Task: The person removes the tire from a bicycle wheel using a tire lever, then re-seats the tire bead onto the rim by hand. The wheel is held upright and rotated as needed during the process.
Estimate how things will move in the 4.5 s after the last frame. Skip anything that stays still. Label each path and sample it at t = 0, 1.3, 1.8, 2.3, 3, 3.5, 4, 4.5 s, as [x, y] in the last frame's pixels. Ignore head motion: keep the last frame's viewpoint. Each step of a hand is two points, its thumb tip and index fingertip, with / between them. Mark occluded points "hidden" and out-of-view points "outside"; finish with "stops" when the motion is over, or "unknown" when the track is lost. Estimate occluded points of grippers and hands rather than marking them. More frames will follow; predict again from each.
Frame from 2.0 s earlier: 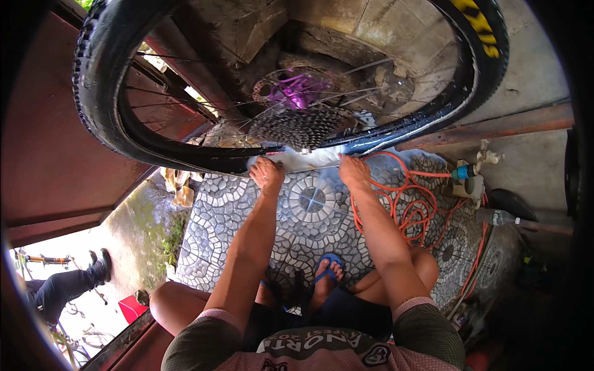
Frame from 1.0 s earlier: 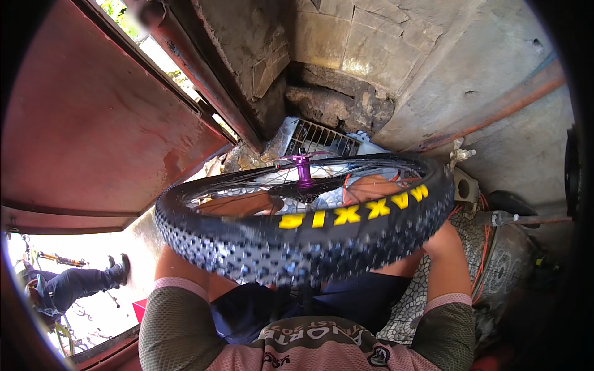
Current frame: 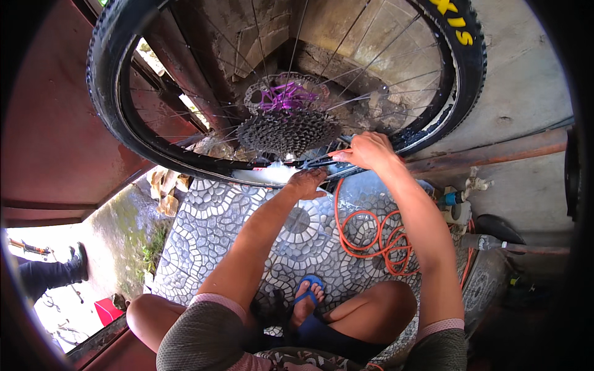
bicycle wheel with black Maxxis tire and purple hub: [286, 107] [291, 108] [291, 108] [286, 115] [288, 119] [302, 118] [299, 115] [295, 113]
left hand: [324, 195]/[325, 172] [291, 184]/[301, 181] [279, 197]/[286, 179] [282, 199]/[286, 182] [311, 203]/[324, 186] [313, 204]/[305, 193] [301, 200]/[297, 188] [287, 189]/[300, 189]
right hand: [336, 158]/[359, 153] [332, 187]/[331, 176] [320, 188]/[316, 183] [321, 193]/[317, 190] [341, 193]/[342, 187] stops

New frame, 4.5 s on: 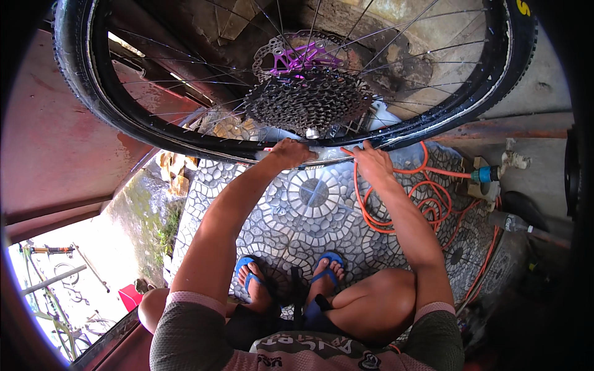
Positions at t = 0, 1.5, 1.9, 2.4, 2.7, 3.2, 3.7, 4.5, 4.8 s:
bicycle wheel with black Maxxis tire and purple hub: [304, 74] [305, 74] [303, 75] [301, 74] [306, 74] [320, 73] [316, 72] [317, 74] [312, 75]
left hand: [301, 158]/[316, 157] [307, 160]/[310, 160] [298, 163]/[301, 160] [305, 158]/[308, 152] [282, 155]/[293, 144] [286, 162]/[296, 157] [231, 194]/[230, 191] [304, 172]/[310, 159] [274, 174]/[254, 150]

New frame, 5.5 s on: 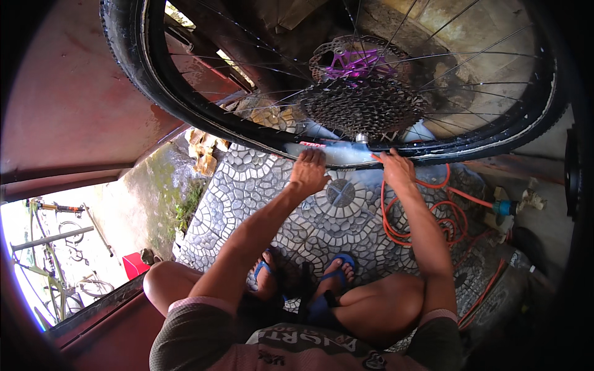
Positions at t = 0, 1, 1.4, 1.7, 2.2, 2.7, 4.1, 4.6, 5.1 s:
bicycle wheel with black Maxxis tire and purple hub: [359, 80] [358, 81] [356, 81] [358, 81] [352, 78] [357, 80] [341, 83] stops
left hand: [330, 177]/[321, 155] [342, 177]/[341, 174] [296, 171]/[294, 165] [346, 185]/[352, 172] [301, 173]/[300, 154] [328, 176]/[321, 167] [313, 163]/[305, 155] [328, 159]/[313, 151] [318, 159]/[313, 157]
right hand: [388, 164]/[384, 154] [391, 170]/[387, 163] [391, 170]/[386, 164] [357, 185]/[363, 185] [361, 166]/[367, 172] [350, 181]/[350, 180] [347, 179]/[347, 179] [350, 175]/[350, 176] [354, 173]/[355, 174]

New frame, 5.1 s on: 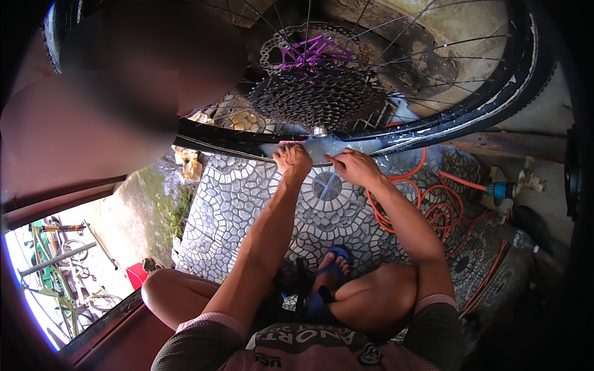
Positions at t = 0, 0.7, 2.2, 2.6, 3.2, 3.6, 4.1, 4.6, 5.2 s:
bicycle wheel with black Maxxis tire and purple hub: [314, 70] [319, 70] [341, 66] [340, 69] [343, 70] [338, 68] [331, 73] [298, 65] [347, 69]
thin orange water hose: [420, 195] [424, 195] [380, 199] [439, 194] [424, 195] [432, 200] [432, 204] [433, 215] [436, 218]
left hand: [301, 153]/[296, 151] [320, 160]/[312, 148] [268, 157]/[266, 151] [366, 177]/[364, 162] [328, 183]/[331, 166] [355, 179]/[361, 159] [347, 175]/[347, 160] [336, 183]/[342, 157] unknown
right hand: [337, 164]/[339, 165] [344, 159]/[347, 160] [348, 153]/[356, 153] [383, 151]/[389, 150] [365, 171]/[361, 168] [401, 165]/[401, 144] [407, 156]/[415, 146] [426, 145]/[430, 134] [427, 131]/[433, 128]

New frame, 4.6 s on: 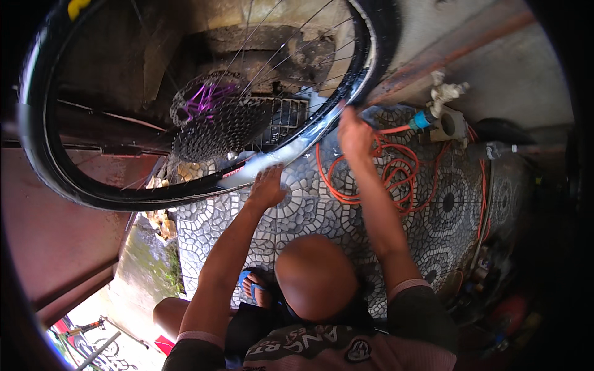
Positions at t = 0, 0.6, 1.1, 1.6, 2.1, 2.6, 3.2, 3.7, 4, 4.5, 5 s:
bicycle wheel with black Maxxis tire and purple hub: [212, 109] [216, 106] [216, 109] [225, 103] [221, 104] [225, 107] [218, 110] [220, 110] [214, 114] [218, 108] [211, 110]
right hand: [345, 121]/[345, 110] [340, 110]/[346, 104] [332, 119]/[336, 115] [335, 115]/[341, 111] [340, 110]/[346, 110] [335, 122]/[339, 126] [341, 112]/[345, 112] [291, 155]/[292, 150] [332, 119]/[338, 117] [308, 139]/[315, 138] [293, 155]/[296, 151]

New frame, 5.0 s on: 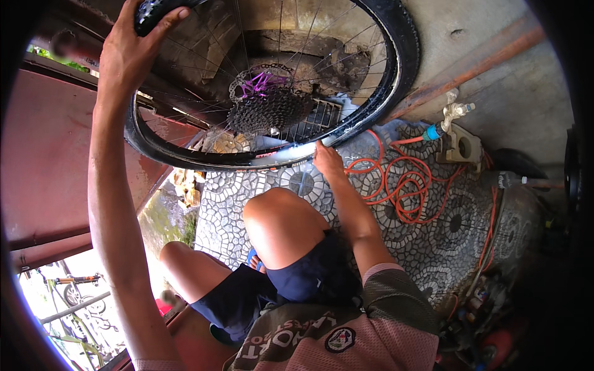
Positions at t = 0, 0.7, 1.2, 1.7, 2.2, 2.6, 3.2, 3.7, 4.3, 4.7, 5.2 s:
bicycle wheel with black Maxxis tire and purple hub: [264, 93] [274, 94] [267, 98] [240, 102] [275, 86] [283, 83] [276, 91] [285, 91] [277, 93] [266, 95] [261, 96]
thin orange water hose: [397, 184] [388, 184] [347, 182] [341, 209] [328, 202] [343, 198] [323, 197] [331, 197] [328, 195] [295, 204] [311, 202]
left hand: [185, 11]/[151, 7] [129, 80]/[102, 74] [137, 138]/[124, 138] [128, 138]/[101, 140] [173, 171]/[165, 165] [172, 177]/[162, 159] [172, 183]/[166, 168] [173, 183]/[170, 171] [169, 183]/[168, 170] [167, 180]/[159, 163] [167, 186]/[164, 168]
right hand: [320, 150]/[323, 147] [306, 159]/[306, 156] [305, 159]/[307, 155] [210, 179]/[209, 171] [206, 177]/[216, 176] [223, 172]/[231, 172] [191, 177]/[203, 175] [202, 179]/[209, 174] [190, 174]/[199, 171] [160, 175]/[168, 175] [172, 184]/[183, 187]

